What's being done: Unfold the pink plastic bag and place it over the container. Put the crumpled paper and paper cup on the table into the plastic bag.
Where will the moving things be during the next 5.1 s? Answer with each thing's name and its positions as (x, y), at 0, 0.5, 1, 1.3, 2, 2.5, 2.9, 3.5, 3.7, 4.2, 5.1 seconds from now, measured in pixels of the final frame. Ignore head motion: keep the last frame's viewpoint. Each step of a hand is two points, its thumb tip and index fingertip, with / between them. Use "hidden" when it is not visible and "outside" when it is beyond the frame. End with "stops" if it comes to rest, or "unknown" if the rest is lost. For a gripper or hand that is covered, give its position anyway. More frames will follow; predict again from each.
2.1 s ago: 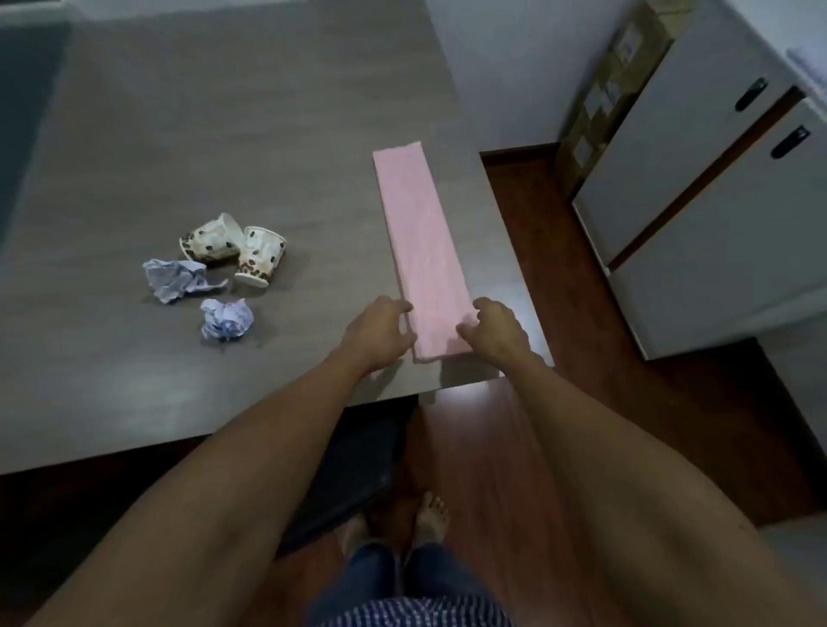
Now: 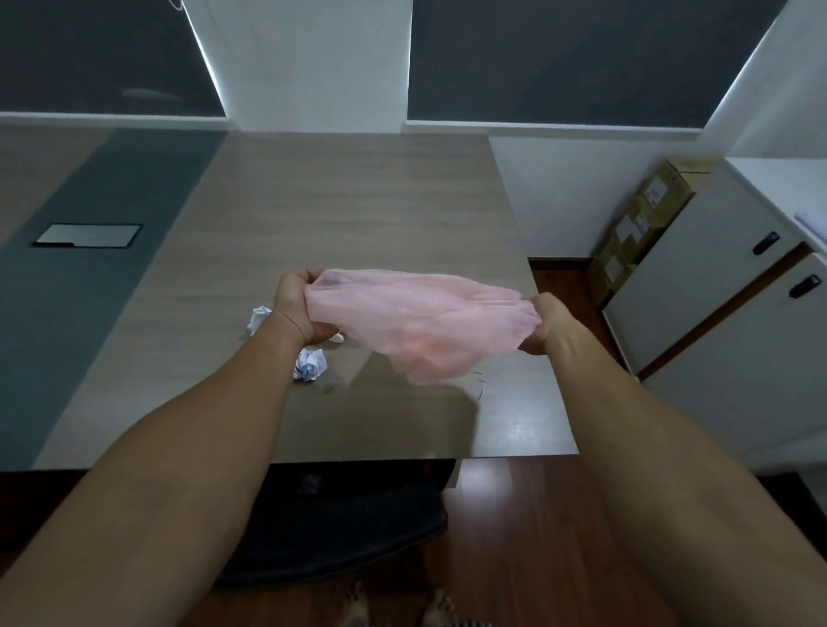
pink plastic bag: (424, 321) (450, 334) (417, 308) (423, 308) (433, 287) (416, 293) (394, 301) (412, 269) (403, 225) (305, 265) (165, 304)
left hand: (328, 284)/(340, 282) (447, 303)/(441, 259) (374, 247)/(380, 246) (311, 252)/(315, 276) (391, 231)/(388, 234) (300, 260)/(293, 270) (306, 278)/(322, 259) (342, 300)/(332, 255) (353, 304)/(332, 255) (236, 279)/(215, 239) (82, 304)/(96, 274)
right hand: (529, 302)/(518, 306) (492, 259)/(462, 269) (463, 288)/(466, 289) (493, 263)/(487, 270) (472, 245)/(506, 256) (500, 274)/(482, 277) (507, 283)/(486, 274) (491, 264)/(487, 197) (472, 249)/(469, 204) (379, 267)/(360, 190) (256, 307)/(261, 288)

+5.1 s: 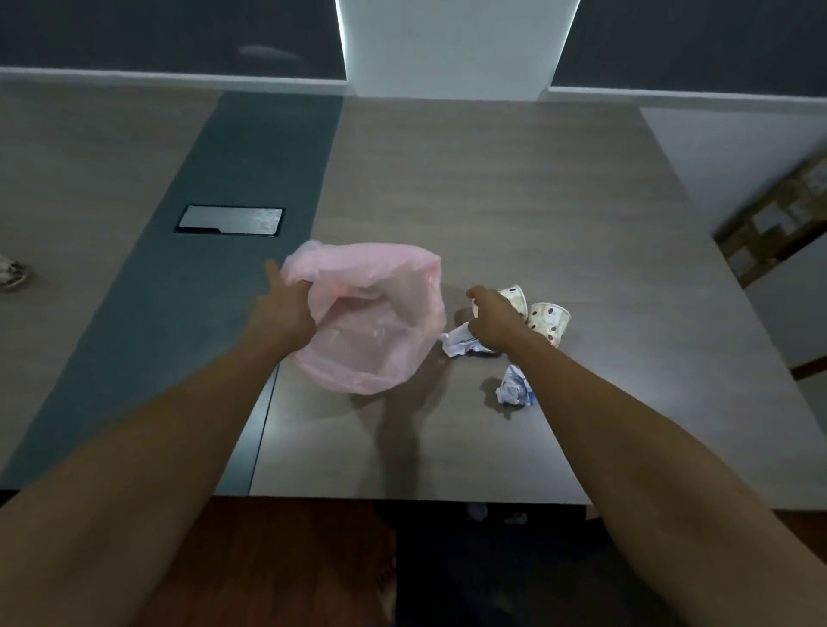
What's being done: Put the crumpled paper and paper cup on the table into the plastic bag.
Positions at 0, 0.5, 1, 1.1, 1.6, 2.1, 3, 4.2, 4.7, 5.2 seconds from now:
pink plastic bag: (370, 314) (370, 306) (404, 312) (409, 314) (410, 309) (422, 307) (412, 314) (411, 318) (408, 321) (486, 291)
crumpled white paper: (461, 341) (442, 302) (417, 322) stops
crumpled white paper ball: (514, 388) (514, 388) (514, 388) (514, 388) (514, 388) (514, 388) (514, 388) (435, 300) (557, 340) (557, 340)
patterned paper cup: (512, 301) (512, 301) (512, 301) (486, 313) (496, 263) (626, 337) stops
patterned paper cup: (548, 323) (548, 323) (548, 323) (548, 323) (548, 323) (548, 323) (443, 289) (589, 320) stops
left hand: (302, 318)/(307, 280) (314, 294)/(336, 253) (367, 307)/(365, 254) (376, 301)/(374, 256) (353, 281)/(378, 231) (373, 284)/(394, 225) (366, 268)/(376, 229) (354, 279)/(372, 237) (340, 291)/(357, 246) (399, 280)/(402, 224)
right hand: (476, 323)/(472, 299) (460, 298)/(471, 306) (455, 297)/(466, 294) (497, 297)/(509, 290) (518, 274)/(514, 274) (472, 304)/(473, 289) (466, 283)/(462, 283) (439, 307)/(447, 300) (465, 321)/(471, 331) (576, 272)/(575, 280)

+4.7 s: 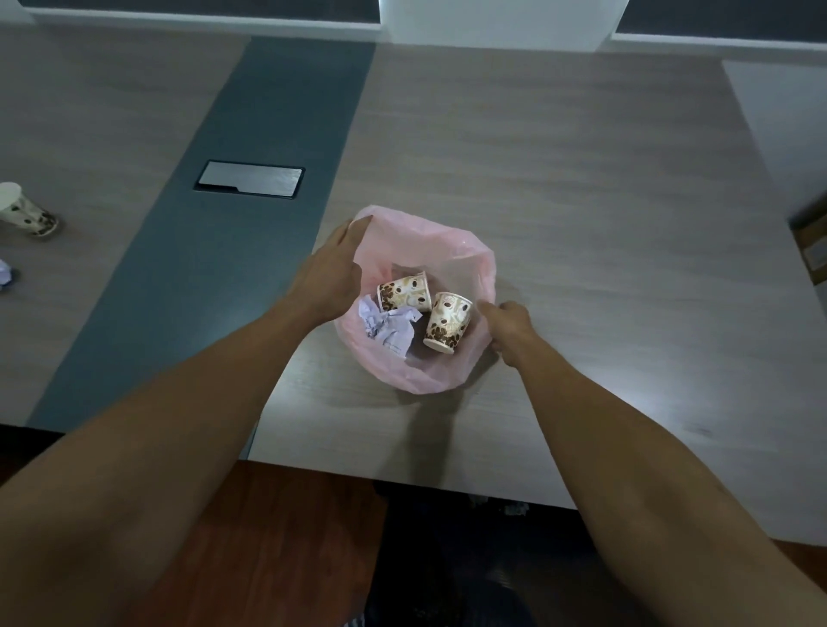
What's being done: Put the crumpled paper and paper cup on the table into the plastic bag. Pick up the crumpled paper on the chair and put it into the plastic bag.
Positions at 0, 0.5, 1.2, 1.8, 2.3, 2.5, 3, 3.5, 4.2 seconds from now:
pink plastic bag: (419, 300) (503, 275) (647, 330) (654, 326) stops
black mesh chair: (498, 562) (498, 562) (498, 562) (498, 562) outside outside outside outside outside
left hand: (344, 264)/(364, 216) (405, 257)/(412, 194) (588, 331)/(591, 274) (599, 476)/(581, 409) outside outside outside outside outside
right hand: (480, 305)/(487, 315) (610, 261)/(608, 270) (749, 313)/(729, 320) (772, 420)/(769, 390) outside/(798, 592) outside outside outside outside

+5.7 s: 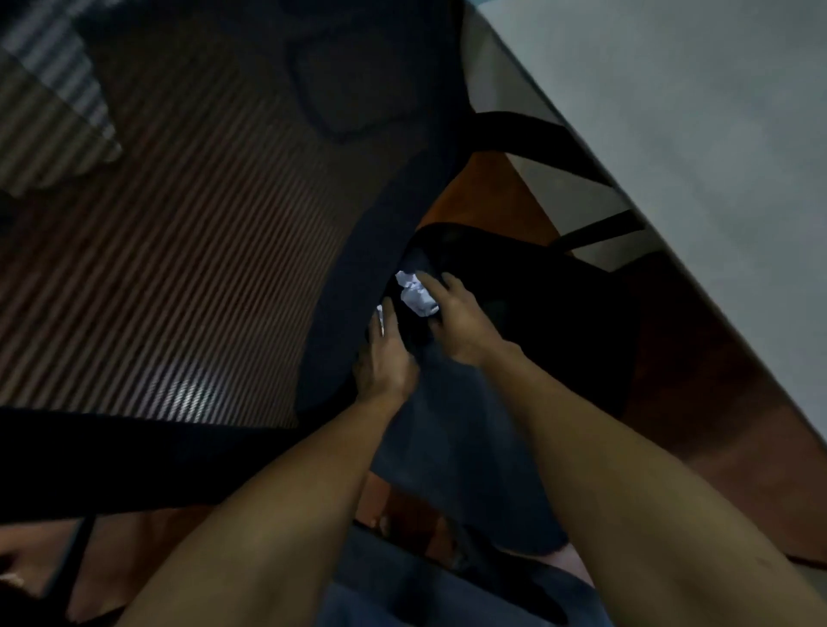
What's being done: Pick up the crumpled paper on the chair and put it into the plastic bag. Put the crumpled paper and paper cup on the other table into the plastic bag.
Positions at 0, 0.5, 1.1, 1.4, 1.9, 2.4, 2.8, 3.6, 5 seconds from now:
black mesh chair: (368, 310) (368, 310) (368, 310) (368, 310) (368, 310) (368, 310) (368, 310) (407, 285) (521, 383)
small crumpled paper ball: (380, 317) (417, 312) outside outside outside outside stops
crumpled white paper wad: (417, 293) (480, 282) outside hidden outside outside outside stops
left hand: (399, 347)/(382, 298) (421, 322)/(414, 284) outside unknown
right hand: (438, 322)/(420, 280) (484, 311)/(488, 262) outside unknown

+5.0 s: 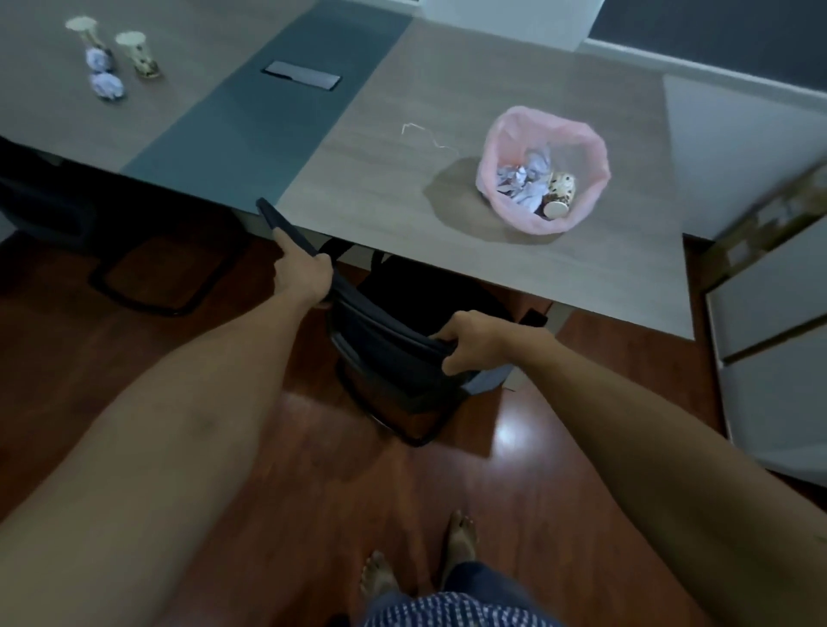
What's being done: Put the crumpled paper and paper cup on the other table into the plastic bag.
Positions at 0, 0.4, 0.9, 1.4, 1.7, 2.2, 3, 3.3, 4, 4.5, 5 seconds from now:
pink plastic bag: (543, 171) (543, 171) (543, 171) (543, 171) (543, 171) (534, 171) (317, 98) (218, 81) (171, 29) (188, 21) (177, 27)
black mesh chair: (394, 336) (439, 331) (453, 324) (442, 338) (442, 338) (442, 338) (442, 338) (442, 338) hidden hidden hidden
left hand: (320, 254)/(270, 226) (392, 262)/(339, 239) (422, 254)/(368, 238) (469, 207)/(457, 204) (496, 169)/(490, 155) (497, 153)/(492, 128) (252, 88)/(249, 48) (151, 75)/(135, 26) (109, 28)/outside (142, 21)/outside (137, 49)/(128, 24)
right hand: (450, 366)/(437, 356) (557, 326)/(544, 325) (579, 316)/(570, 314) (600, 238)/(594, 227) (599, 196)/(598, 188) (582, 171)/(592, 165) (380, 86)/(380, 64) (272, 62)/(274, 38) (225, 7)/outside (228, 7)/outside (201, 5)/outside

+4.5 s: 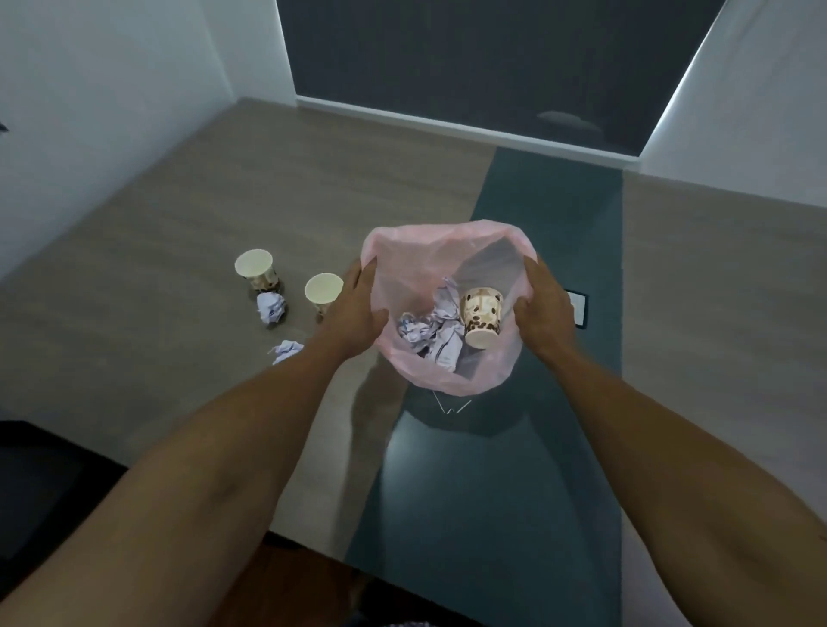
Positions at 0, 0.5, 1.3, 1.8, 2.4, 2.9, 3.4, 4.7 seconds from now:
pink plastic bag: (447, 306) (416, 301) (405, 291) (390, 293) (398, 297) (393, 295) (379, 290) (383, 290)
patterned paper cup: (323, 293) (330, 292) (359, 284) (332, 294) (332, 294) (332, 294) (332, 294) hidden
crumpled white paper ball: (287, 352) (287, 352) (287, 352) (287, 352) (344, 301) (342, 294) (341, 286) (341, 286)
crumpled white paper ball: (270, 306) (270, 306) (270, 306) (270, 306) (270, 306) (270, 306) (270, 306) (418, 266)
left hand: (382, 314)/(374, 265) (338, 309)/(322, 270) (383, 308)/(366, 261) (314, 313)/(308, 308) (353, 325)/(344, 283) (415, 287)/(422, 255) (306, 292)/(301, 280) (414, 270)/(411, 255)
right hand: (529, 302)/(521, 256) (476, 290)/(488, 252) (463, 275)/(462, 235) (432, 272)/(438, 232) (445, 281)/(446, 240) (458, 279)/(449, 233) (421, 267)/(421, 222) (443, 267)/(440, 220)

